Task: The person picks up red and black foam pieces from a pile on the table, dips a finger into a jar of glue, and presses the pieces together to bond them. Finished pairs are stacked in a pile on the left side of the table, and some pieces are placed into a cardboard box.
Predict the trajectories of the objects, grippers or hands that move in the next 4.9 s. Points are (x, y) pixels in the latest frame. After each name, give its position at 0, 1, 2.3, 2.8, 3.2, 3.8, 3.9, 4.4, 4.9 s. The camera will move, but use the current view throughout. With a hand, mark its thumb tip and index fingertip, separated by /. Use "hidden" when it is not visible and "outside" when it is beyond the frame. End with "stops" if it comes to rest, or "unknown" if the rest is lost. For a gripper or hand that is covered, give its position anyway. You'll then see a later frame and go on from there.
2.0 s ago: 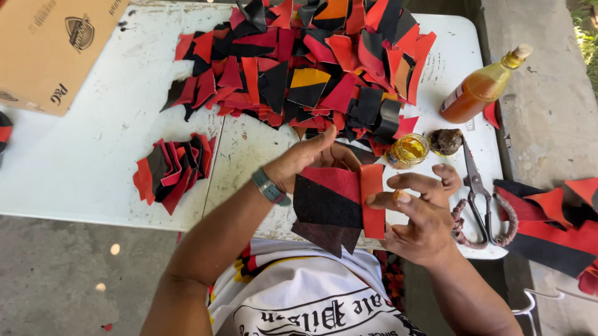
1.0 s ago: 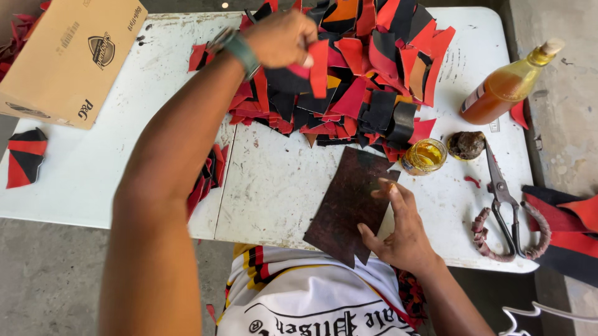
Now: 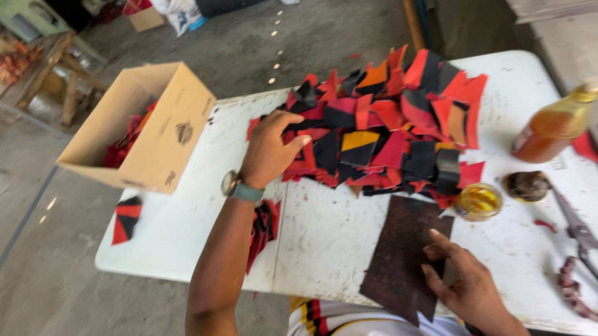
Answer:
black foam piece with orange-red stripe: hidden (241, 233) (189, 235) (309, 220) (346, 210) (356, 208) (355, 208) (365, 214) (395, 256)
crimson tapered foam piece: hidden hidden (201, 218) (334, 207) (371, 206) (436, 206) (437, 207) (449, 210) (458, 271)
left hand: (307, 138)/(300, 119) (244, 253)/(245, 234) (178, 225)/(184, 223) (321, 234)/(319, 197) (327, 203)/(351, 179) (331, 198)/(345, 185) (330, 198)/(347, 185) (345, 211)/(348, 194) (369, 240)/(372, 225)
right hand: (428, 270)/(438, 231) (351, 275)/(356, 232) (260, 264)/(249, 210) (335, 217)/(363, 161) (378, 213)/(403, 194) (441, 212)/(515, 151) (443, 212)/(518, 153) (452, 210)/(530, 161) (461, 294)/(482, 234)

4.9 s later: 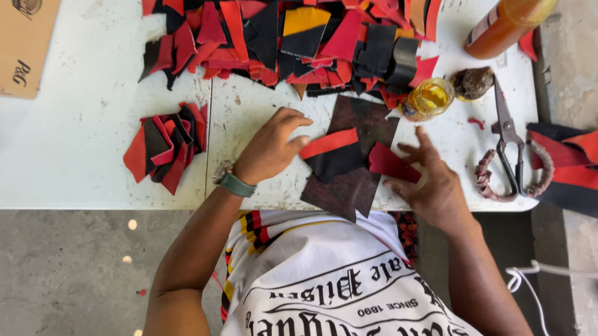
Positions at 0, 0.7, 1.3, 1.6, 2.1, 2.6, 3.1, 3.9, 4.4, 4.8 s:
black foam piece with orange-red stripe: (333, 155) (311, 166) (317, 161) (320, 161) (319, 163) (319, 163) (319, 163) (320, 163) (322, 156) (318, 162)
crimson tapered foam piece: (391, 163) (356, 142) (354, 160) (353, 161) (353, 163) (354, 166) (354, 169) (353, 169) (357, 158) (379, 170)
left hand: (306, 140)/(310, 123) (299, 155)/(297, 148) (311, 147)/(310, 138) (313, 146)/(310, 138) (316, 149)/(314, 140) (313, 149)/(309, 141) (316, 151)/(308, 142) (330, 153)/(333, 143) (336, 145)/(338, 138) (329, 149)/(330, 142)
right hand: (390, 184)/(419, 126) (374, 153)/(389, 106) (359, 159)/(353, 99) (355, 185)/(363, 126) (362, 200)/(369, 154) (374, 207)/(375, 151) (372, 210)/(387, 144) (355, 197)/(375, 147) (366, 190)/(355, 150) (389, 192)/(405, 140)

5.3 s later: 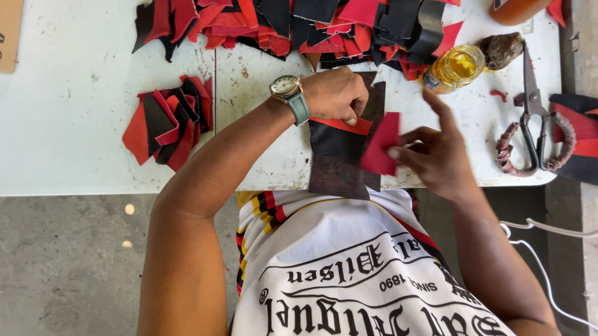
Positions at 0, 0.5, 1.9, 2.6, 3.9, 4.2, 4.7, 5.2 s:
black foam piece with orange-red stripe: (338, 136) (342, 140) (401, 115) (389, 113) (388, 124) (369, 131) (375, 98) (403, 95)
crimson tapered foam piece: (382, 146) (379, 139) (386, 82) (372, 83) (381, 92) (369, 100) (369, 64) (396, 60)
left hand: (349, 123)/(351, 116) (354, 134)/(356, 117) (394, 100)/(377, 101) (377, 102)/(373, 90) (384, 107)/(386, 102) (372, 115)/(372, 107) (372, 81)/(371, 68) (398, 80)/(399, 66)
right hand: (392, 150)/(425, 92) (371, 169)/(393, 103) (425, 106)/(477, 62) (413, 111)/(449, 70) (451, 110)/(497, 46) (437, 110)/(446, 74) (495, 108)/(505, 67) (424, 106)/(463, 48)

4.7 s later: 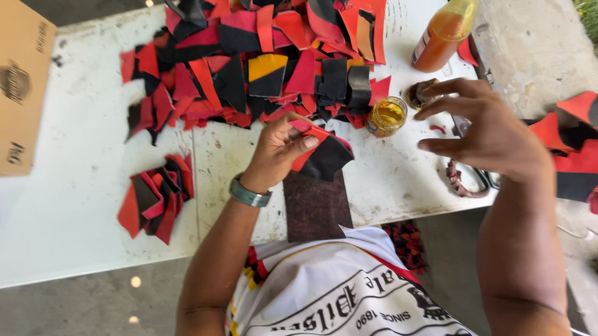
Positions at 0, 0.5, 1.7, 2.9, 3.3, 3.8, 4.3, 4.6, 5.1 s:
black foam piece with orange-red stripe: (322, 154) (343, 149) (330, 170) (320, 181) (318, 186) (320, 171) (322, 112) (315, 108) (306, 107)
crimson tapered foam piece: (310, 128) (330, 122) (343, 144) (338, 156) (338, 160) (332, 145) (350, 66) (348, 69) (327, 76)
left hand: (316, 141)/(313, 130) (336, 137)/(336, 125) (333, 144)/(336, 135) (330, 156)/(332, 146) (329, 163)/(332, 154) (321, 146)/(320, 139) (334, 159)/(313, 102) (339, 121)/(322, 98) (317, 119)/(315, 106)
right hand: (424, 148)/(420, 115) (363, 155)/(381, 105) (424, 187)/(410, 147) (380, 182)/(358, 140) (367, 183)/(350, 135) (362, 193)/(362, 159) (355, 120)/(398, 74) (348, 123)/(389, 75) (343, 170)/(347, 126)

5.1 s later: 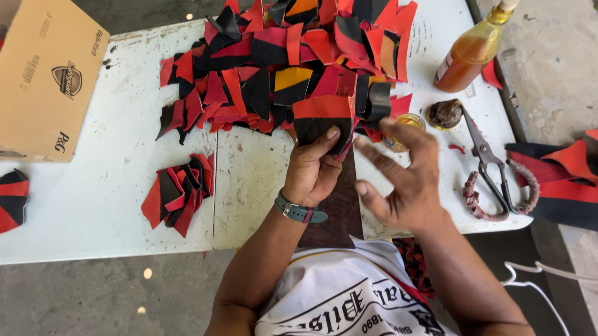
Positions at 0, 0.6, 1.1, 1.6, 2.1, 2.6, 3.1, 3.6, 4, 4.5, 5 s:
black foam piece with orange-red stripe: (323, 119) (300, 129) (314, 136) (342, 130) (329, 125) (328, 119) (333, 121) (331, 127) (323, 140) (316, 130) (320, 126)
crimson tapered foam piece: (345, 91) (322, 100) (338, 110) (367, 106) (356, 90) (347, 81) (356, 87) (360, 104) (362, 110) (332, 92) (336, 91)
left hand: (332, 132)/(332, 119) (309, 142)/(305, 127) (321, 154)/(320, 143) (347, 147)/(348, 131) (344, 140)/(327, 115) (350, 141)/(335, 117) (344, 144)/(342, 129) (337, 149)/(339, 137) (338, 156)/(337, 145) (337, 146)/(327, 128) (333, 144)/(329, 134)
right hand: (353, 182)/(359, 140) (413, 151)/(414, 121) (418, 160)/(404, 129) (394, 177)/(381, 136) (373, 185)/(383, 146) (368, 164)/(386, 130) (374, 195)/(375, 153) (366, 192)/(362, 159) (369, 186)/(372, 133) (355, 166)/(382, 129) (355, 199)/(358, 163)

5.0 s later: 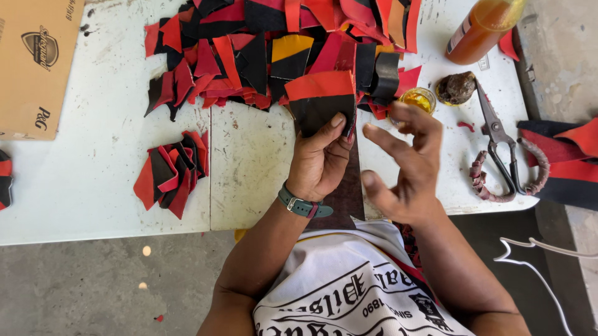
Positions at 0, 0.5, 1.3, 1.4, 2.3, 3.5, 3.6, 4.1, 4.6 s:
black foam piece with orange-red stripe: (322, 99) (309, 113) (326, 114) (326, 115) (189, 96) (315, 149) (273, 104) hidden hidden
crimson tapered foam piece: (341, 59) (345, 72) (361, 92) (362, 95) (203, 57) (332, 132) (297, 99) outside outside
left hand: (337, 119)/(333, 108) (336, 125)/(326, 116) (329, 134)/(339, 130) (327, 136)/(337, 130) (206, 103)/(198, 97) (320, 134)/(312, 125) (285, 97)/(277, 87) outside outside
right hand: (360, 178)/(365, 140) (364, 174)/(359, 144) (364, 167)/(362, 130) (365, 163)/(364, 126) (387, 153)/(399, 118) (337, 153)/(362, 73) (345, 149)/(392, 63) (349, 159)/(359, 112) (340, 160)/(347, 116)

